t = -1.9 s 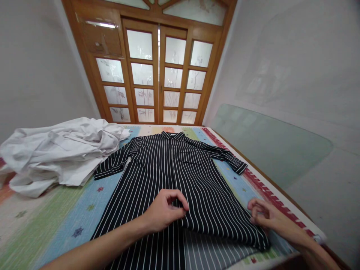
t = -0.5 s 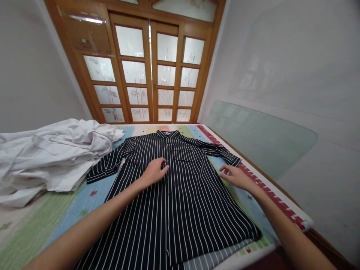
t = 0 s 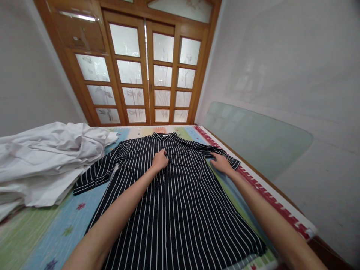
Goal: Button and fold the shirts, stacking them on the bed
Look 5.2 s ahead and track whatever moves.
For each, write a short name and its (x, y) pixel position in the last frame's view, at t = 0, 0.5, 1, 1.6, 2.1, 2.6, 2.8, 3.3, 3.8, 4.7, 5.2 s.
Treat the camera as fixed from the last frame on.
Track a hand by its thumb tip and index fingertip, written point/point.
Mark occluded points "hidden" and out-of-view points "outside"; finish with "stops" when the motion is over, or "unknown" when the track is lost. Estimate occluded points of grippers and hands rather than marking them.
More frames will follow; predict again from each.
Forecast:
left hand: (165, 159)/(166, 155) (161, 158)/(165, 158) (161, 157)/(164, 157) (160, 157)/(163, 156) (122, 160)/(123, 161) (113, 159)/(113, 163) (110, 160)/(110, 162) (126, 168)/(122, 169) (145, 158)/(146, 158) (162, 154)/(164, 156) (163, 153)/(164, 153)
right hand: (212, 160)/(210, 154) (214, 159)/(213, 155) (202, 163)/(199, 163) (206, 162)/(204, 161) (207, 162)/(204, 159) (207, 162)/(204, 159) (207, 162)/(204, 159) (207, 162)/(205, 160) (179, 155)/(178, 157) (166, 153)/(166, 155) (166, 151)/(166, 152)

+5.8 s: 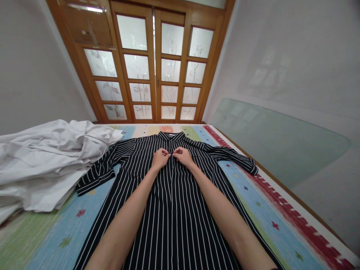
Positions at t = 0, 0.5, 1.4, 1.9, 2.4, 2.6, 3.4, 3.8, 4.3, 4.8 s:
left hand: (170, 155)/(168, 155) (169, 156)/(168, 155) (170, 156)/(172, 159) (170, 156)/(172, 158) (170, 156)/(171, 159) (170, 156)/(172, 154) (166, 159)/(168, 155) (162, 162)/(162, 157) (152, 158)/(147, 153) (158, 169)/(156, 160)
right hand: (173, 155)/(174, 154) (175, 155)/(174, 154) (176, 154)/(174, 154) (174, 156)/(174, 154) (173, 156)/(174, 155) (173, 156)/(173, 155) (172, 162)/(169, 157) (175, 162)/(170, 163) (170, 158)/(167, 154) (169, 172)/(167, 160)

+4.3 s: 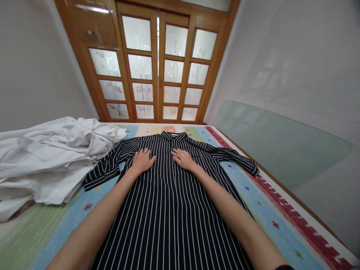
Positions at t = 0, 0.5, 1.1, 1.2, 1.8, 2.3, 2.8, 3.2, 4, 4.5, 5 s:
black shirt with white stripes: (173, 194) (171, 197) (173, 204) (174, 206) (176, 211) (177, 210) (176, 210) (178, 205) (176, 204) (176, 206) (175, 200)
left hand: (155, 157)/(150, 152) (162, 168)/(159, 159) (166, 203)/(169, 184) (167, 205)/(171, 186) (176, 194)/(177, 181) (176, 185)/(175, 174) (180, 184)/(179, 174) (179, 179)/(178, 168) (174, 174)/(176, 170) (152, 169)/(148, 160) (140, 161)/(135, 153)
right hand: (173, 158)/(170, 154) (172, 171)/(170, 160) (182, 252)/(168, 213) outside/(168, 228) outside outside outside outside outside outside (205, 164)/(203, 158)

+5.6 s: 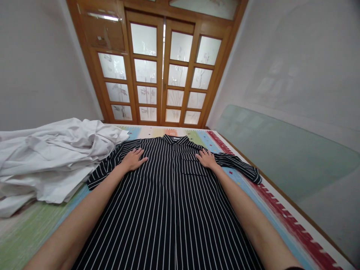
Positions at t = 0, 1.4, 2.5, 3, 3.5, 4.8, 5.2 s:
black shirt with white stripes: (174, 195) (175, 191) (175, 190) (176, 187) (177, 186) (174, 185) (175, 189)
left hand: (147, 158)/(143, 150) (150, 153)/(148, 148) (150, 153)/(148, 148) (150, 153)/(148, 149) (150, 153)/(148, 149) (149, 153)/(147, 148) (150, 153)/(150, 151)
right hand: (196, 154)/(199, 152) (206, 147)/(207, 150) (207, 145)/(207, 146) (208, 141)/(206, 138) (192, 139)/(191, 140) (177, 149)/(180, 145) (175, 170)/(177, 161)

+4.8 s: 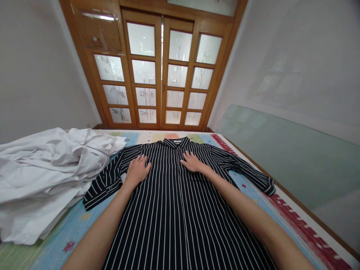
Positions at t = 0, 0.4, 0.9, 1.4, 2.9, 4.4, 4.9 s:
black shirt with white stripes: (179, 201) (180, 209) (182, 218) (182, 220) (181, 217) stops
left hand: (150, 163)/(147, 157) (150, 164)/(151, 161) (178, 192)/(180, 186) (175, 191)/(182, 188) (178, 181)/(181, 179) (181, 179)/(183, 181) (185, 179)/(184, 184)
right hand: (181, 158)/(184, 152) (180, 186)/(181, 172) (187, 220)/(181, 205) (180, 202)/(185, 198) (183, 177)/(185, 185) (187, 178)/(185, 182) (188, 178)/(185, 182)

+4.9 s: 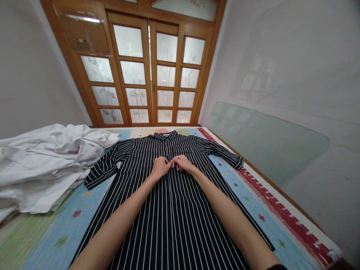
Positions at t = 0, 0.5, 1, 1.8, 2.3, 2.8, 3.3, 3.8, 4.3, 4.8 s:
left hand: (171, 163)/(171, 167) (168, 164)/(169, 167) (168, 163)/(169, 166) (166, 163)/(166, 164) (162, 165)/(165, 166) (168, 179)/(171, 180) (169, 179)/(171, 181) (169, 179)/(171, 181) (169, 179)/(170, 181) (175, 176)/(172, 183)
right hand: (173, 162)/(171, 165) (172, 164)/(171, 165) (171, 163)/(171, 164) (171, 162)/(170, 164) (169, 164)/(168, 166) (172, 173)/(172, 175) (172, 180)/(174, 182) (174, 179)/(173, 181) (174, 178)/(173, 181) (178, 176)/(173, 181)

